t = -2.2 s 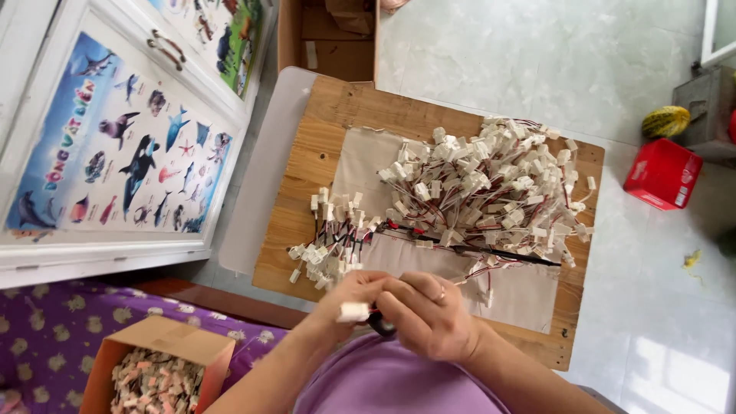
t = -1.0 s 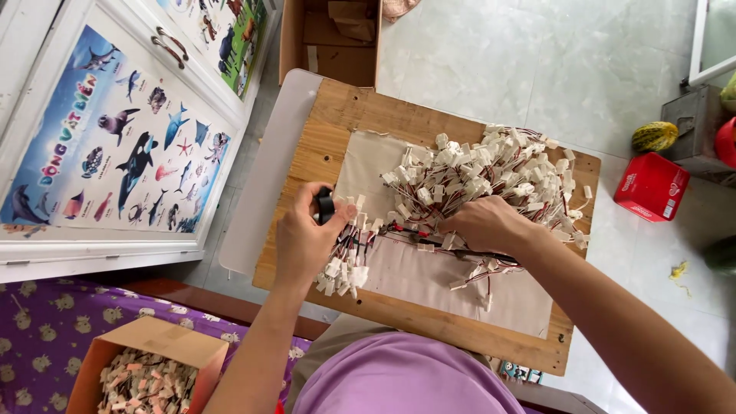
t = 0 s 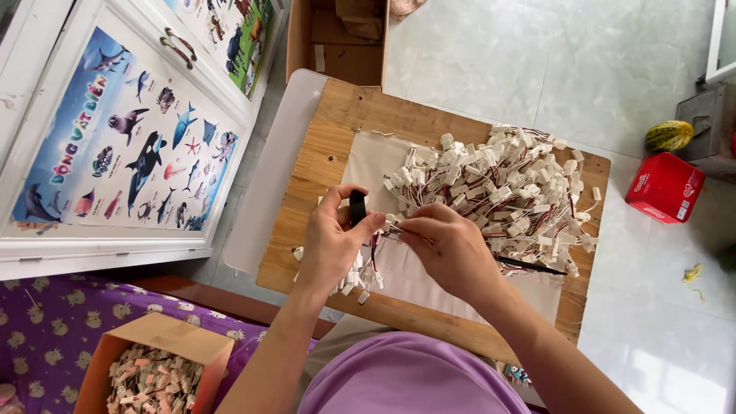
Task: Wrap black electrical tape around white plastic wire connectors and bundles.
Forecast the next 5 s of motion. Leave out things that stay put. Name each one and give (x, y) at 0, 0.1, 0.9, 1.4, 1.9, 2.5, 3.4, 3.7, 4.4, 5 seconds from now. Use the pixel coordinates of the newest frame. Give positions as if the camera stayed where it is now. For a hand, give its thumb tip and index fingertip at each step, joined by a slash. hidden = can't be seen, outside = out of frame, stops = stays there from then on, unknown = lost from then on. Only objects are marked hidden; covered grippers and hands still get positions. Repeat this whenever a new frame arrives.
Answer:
black electrical tape roll: (357, 208) (359, 209) (404, 256) (405, 254) (401, 248) (410, 254) (409, 273) (399, 260) (378, 232) (336, 228)
short wire with white connectors: (401, 229) (401, 230) (412, 236) (415, 234) (393, 247) (400, 258) (412, 257) (408, 260) (401, 251) (360, 249)
left hand: (381, 215)/(367, 196) (383, 214)/(368, 195) (403, 251)/(358, 196) (413, 237)/(363, 188) (342, 203)/(369, 190) (354, 240)/(361, 186) (406, 270)/(405, 212) (407, 266)/(410, 270) (403, 241)/(394, 221) (357, 228)/(340, 216)
right hand: (399, 239)/(398, 230) (406, 234)/(408, 228) (422, 250)/(419, 244) (424, 251)/(420, 249) (419, 258)/(416, 251) (435, 264)/(423, 273) (418, 264)/(410, 246) (417, 264)/(415, 252) (401, 270)/(397, 277) (456, 206)/(444, 196)

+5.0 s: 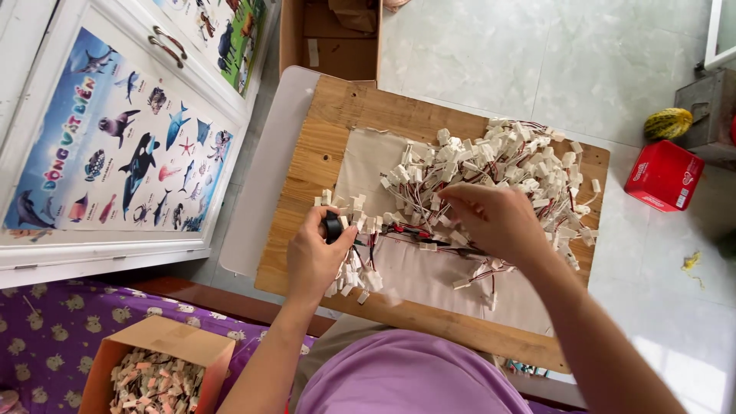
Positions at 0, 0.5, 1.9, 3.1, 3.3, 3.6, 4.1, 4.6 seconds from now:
black electrical tape roll: (331, 227) (333, 218) (355, 206) (402, 252) (407, 248) (409, 252) (400, 251) (428, 248)
short wire with white connectors: hidden (430, 232) (398, 201) (408, 233) (415, 231) (417, 231) (398, 243) (430, 254)
left hand: (353, 227)/(335, 214) (360, 219)/(340, 199) (378, 210)/(364, 193) (406, 254)/(361, 190) (410, 246)/(367, 185) (413, 234)/(370, 180) (346, 197)/(366, 183) (437, 269)/(388, 149)
right hand: (453, 202)/(440, 193) (432, 239)/(437, 233) (405, 211)/(405, 207) (421, 249)/(421, 248) (425, 253)/(424, 250) (424, 254)/(420, 248) (419, 267)/(413, 257) (429, 264)/(428, 265)

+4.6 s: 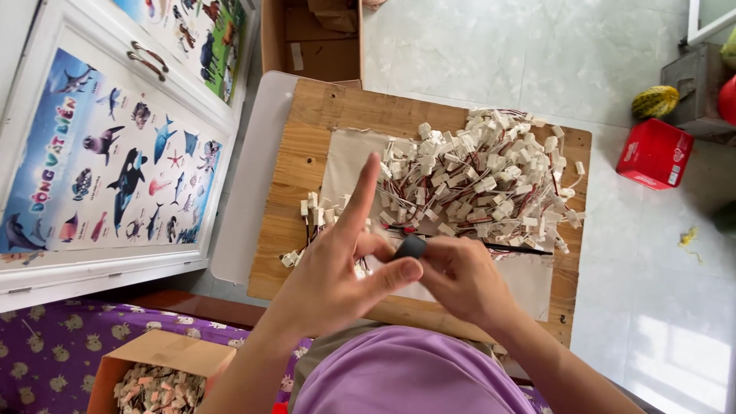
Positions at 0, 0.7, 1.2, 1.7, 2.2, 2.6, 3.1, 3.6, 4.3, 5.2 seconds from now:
black electrical tape roll: (408, 251) (405, 269) (392, 267) (365, 296) (358, 236) (308, 215) (383, 228) (347, 219) (404, 254) (406, 254)
short wire with white connectors: (419, 255) (410, 244) (395, 244) (394, 266) (383, 254) (336, 222) hidden hidden hidden hidden
short wire with white connectors: hidden hidden hidden hidden hidden hidden (440, 231) (386, 229) (407, 238) (412, 236)
left hand: (416, 271)/(365, 155) (397, 299)/(355, 204) (396, 269)/(396, 255) (367, 265)/(377, 266) (379, 242)/(365, 221) (341, 223)/(313, 210) (413, 234)/(385, 216) (369, 227)/(346, 209) (406, 252)/(362, 197) (410, 246)/(361, 192)
right hand: (418, 265)/(418, 267) (428, 253)/(419, 261) (405, 254)/(399, 242) (394, 266)/(388, 254) (385, 267)/(381, 264) (456, 224)/(447, 217) (447, 235)/(445, 230) (399, 241)/(405, 238) (418, 252)/(419, 250) (418, 257)/(411, 249)

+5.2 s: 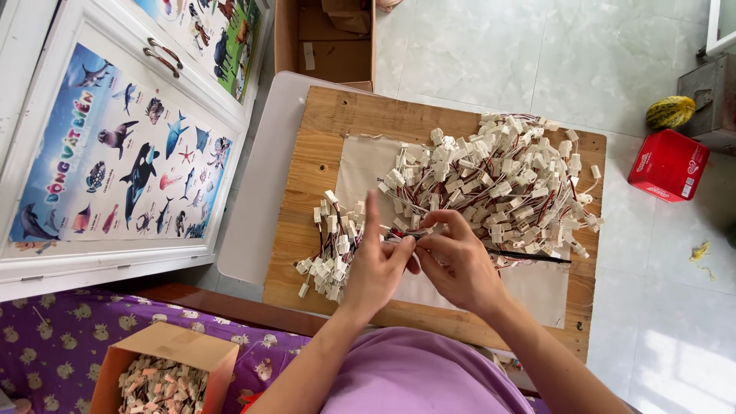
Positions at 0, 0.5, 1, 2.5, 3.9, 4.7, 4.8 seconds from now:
black electrical tape roll: (408, 253) (409, 242) (410, 254) (370, 246) (311, 202) (400, 274) (405, 272)
short wire with white connectors: (414, 235) (401, 264) (405, 277) (401, 286) (340, 197) hidden hidden
short wire with white connectors: hidden hidden hidden hidden hidden (481, 319) (500, 303)
left hand: (412, 245)/(363, 191) (339, 194)/(349, 135) (331, 217)/(359, 157) (383, 255)/(376, 232) (349, 214)/(305, 186) (431, 287)/(406, 255) (438, 286)/(414, 254)
right hand: (420, 256)/(413, 249) (415, 281)/(412, 276) (419, 288)/(415, 295) (407, 282)/(390, 284) (496, 256)/(484, 247) (483, 337)/(467, 324) (507, 321)/(486, 304)

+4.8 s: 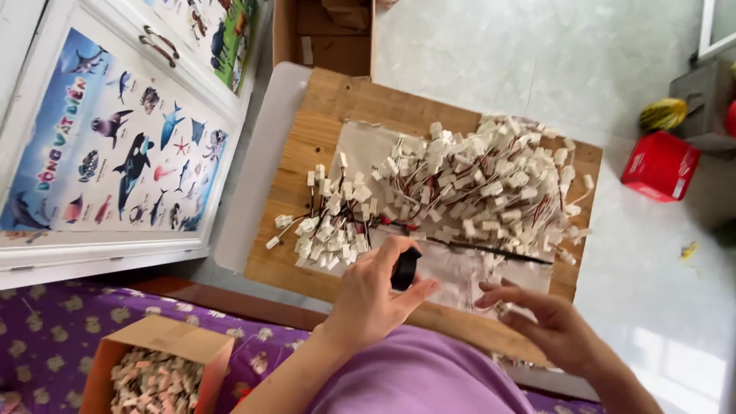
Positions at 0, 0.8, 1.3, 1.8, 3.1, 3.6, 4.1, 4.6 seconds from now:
black electrical tape roll: (405, 268) (418, 269) (339, 210) (342, 211) (395, 248) (418, 231) (427, 258) (405, 268)
short wire with white connectors: (497, 301) (465, 293) (382, 220) (387, 221) (404, 228) (419, 248) (438, 262) (406, 245)
small tangle of connector wires: (485, 279) (453, 307) (458, 315) stops
left hand: (437, 283)/(414, 250) (451, 286)/(428, 258) (367, 215)/(347, 195) (366, 217)/(347, 198) (401, 226)/(355, 182) (420, 263)/(379, 155) (431, 288)/(391, 172) (403, 264)/(406, 264)
right hand: (503, 319)/(484, 301) (490, 287)/(472, 285) (391, 226)/(392, 222) (399, 230)/(400, 229) (408, 245)/(406, 232) (419, 257)/(412, 251) (431, 248)/(425, 260) (410, 254)/(401, 226)

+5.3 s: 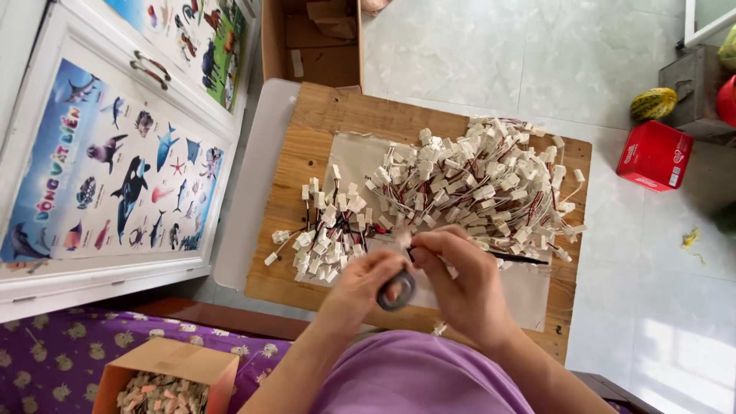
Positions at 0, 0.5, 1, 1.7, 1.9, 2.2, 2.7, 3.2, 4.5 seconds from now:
black electrical tape roll: (396, 290) (374, 230) (304, 214) (364, 263) (383, 271) (337, 221) (331, 228) (386, 247) (392, 254)
short wire with white connectors: (411, 252) (402, 245) (340, 218) hidden hidden hidden hidden hidden hidden
short wire with white connectors: hidden hidden (455, 277) (409, 272) (422, 287) (379, 231) (381, 228) (393, 233) (383, 264)
left hand: (398, 261)/(408, 269) (398, 241)/(383, 214) (339, 217)/(306, 198) (391, 262)/(374, 250) (408, 281)/(396, 256) (366, 227)/(345, 208) (331, 229)/(337, 213) (387, 242)/(348, 188) (315, 228)/(342, 177)
right hand: (420, 253)/(417, 244) (405, 259)/(395, 265) (460, 282)/(446, 272) (464, 294)/(457, 261) (452, 272)/(446, 235) (392, 238)/(391, 231) (398, 246)/(400, 243) (401, 249)/(399, 246) (412, 286)/(405, 298)

